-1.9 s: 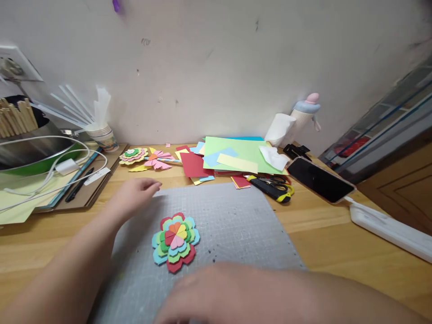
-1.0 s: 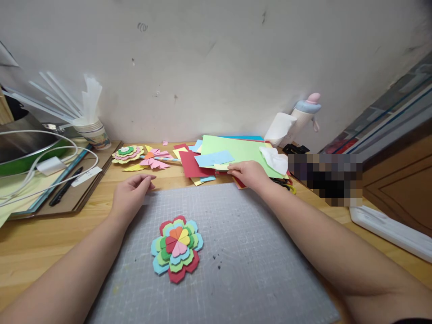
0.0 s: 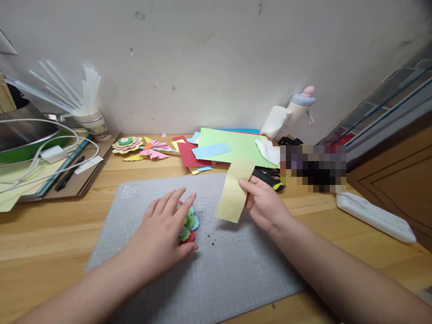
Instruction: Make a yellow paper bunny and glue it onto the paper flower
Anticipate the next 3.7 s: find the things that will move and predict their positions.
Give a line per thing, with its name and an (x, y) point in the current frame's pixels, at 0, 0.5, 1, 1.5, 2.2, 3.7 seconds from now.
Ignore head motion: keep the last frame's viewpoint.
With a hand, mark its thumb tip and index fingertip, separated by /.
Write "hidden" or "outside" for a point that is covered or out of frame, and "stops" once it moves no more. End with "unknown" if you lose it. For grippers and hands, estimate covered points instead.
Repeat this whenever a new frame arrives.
pale yellow paper strip: (235, 191) (232, 195) (213, 247) (206, 242) (218, 239) (204, 220)
layered multicolor paper flower with heart petals: (180, 222) (176, 222) (161, 199) stops
left hand: (193, 241)/(195, 196) (182, 237)/(169, 193) (184, 227)/(178, 206) (181, 224)/(174, 206) (183, 258)/(200, 257) (184, 248)/(187, 258)
right hand: (237, 180)/(234, 176) (237, 188)/(236, 184) (218, 253)/(223, 256) (220, 249)/(220, 244) (226, 213)/(223, 216) (209, 256)/(208, 265)

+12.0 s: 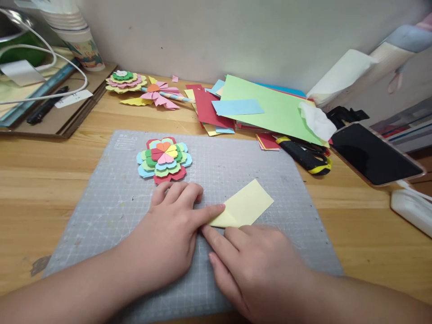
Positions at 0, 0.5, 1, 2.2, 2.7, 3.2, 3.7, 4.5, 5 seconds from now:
pale yellow paper strip: (243, 205) (242, 207) (242, 201) (233, 205) (230, 200) (229, 203) (219, 217) (204, 216) (204, 209)
left hand: (197, 221)/(227, 211) (193, 218)/(226, 211) (208, 228)/(224, 214) (206, 228)/(211, 237) (204, 228)/(214, 229) (199, 225)/(198, 241) (195, 220)/(202, 216) (194, 243)/(191, 256) (188, 257)/(181, 268)
right hand: (215, 254)/(204, 229) (255, 269)/(234, 233) (232, 228)/(228, 227) (237, 223)/(240, 234) (227, 225)/(224, 231) (227, 230)/(223, 237) (248, 225)/(234, 228) (223, 233)/(224, 241) (218, 222)/(221, 233)

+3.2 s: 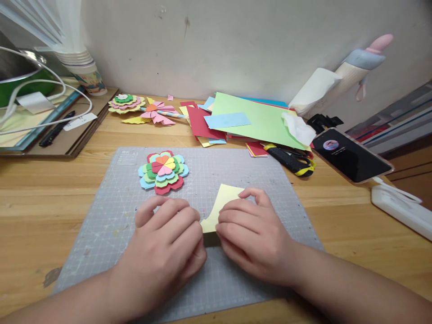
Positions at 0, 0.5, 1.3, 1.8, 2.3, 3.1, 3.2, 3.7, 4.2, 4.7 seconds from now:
pale yellow paper strip: (222, 206) (213, 218) (203, 221) (202, 214) stops
left hand: (197, 227)/(197, 241) (193, 222)/(199, 218) (194, 246)/(192, 258) (189, 259)/(183, 271) (187, 283)/(203, 248) unknown
right hand: (222, 230)/(219, 237) (238, 223)/(226, 227) (220, 235)/(221, 243) (215, 225)/(219, 236) (213, 224)/(218, 235) (211, 224)/(217, 233) (211, 224)/(217, 233) (207, 232)/(189, 220) stops

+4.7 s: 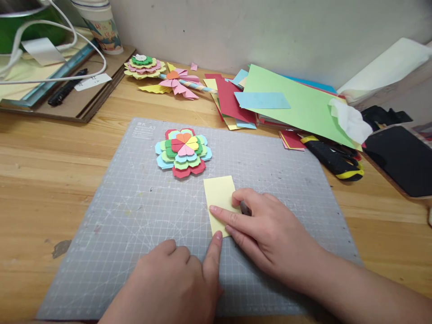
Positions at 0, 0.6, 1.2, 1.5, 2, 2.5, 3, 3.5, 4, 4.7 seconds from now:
pale yellow paper strip: (221, 205) (221, 206) (225, 206) (225, 205) (225, 206) (223, 203) (233, 226) (279, 259) (256, 231) (254, 272)
left hand: (193, 271)/(220, 244) (209, 272)/(216, 252) (195, 270)/(207, 249) (191, 270)/(213, 240) (223, 246)/(214, 245) (226, 230)/(228, 235) (239, 256)/(245, 268) (268, 262)/(263, 275) (243, 191)/(231, 207) (230, 230)/(228, 239)
right hand: (231, 226)/(209, 211) (230, 224)/(207, 208) (231, 272)/(213, 235) (239, 265)/(224, 233) (249, 240)/(238, 229) (246, 235)/(237, 236) (256, 256)/(249, 262) (291, 255)/(289, 280) (279, 200)/(270, 208) (255, 228)/(261, 245)

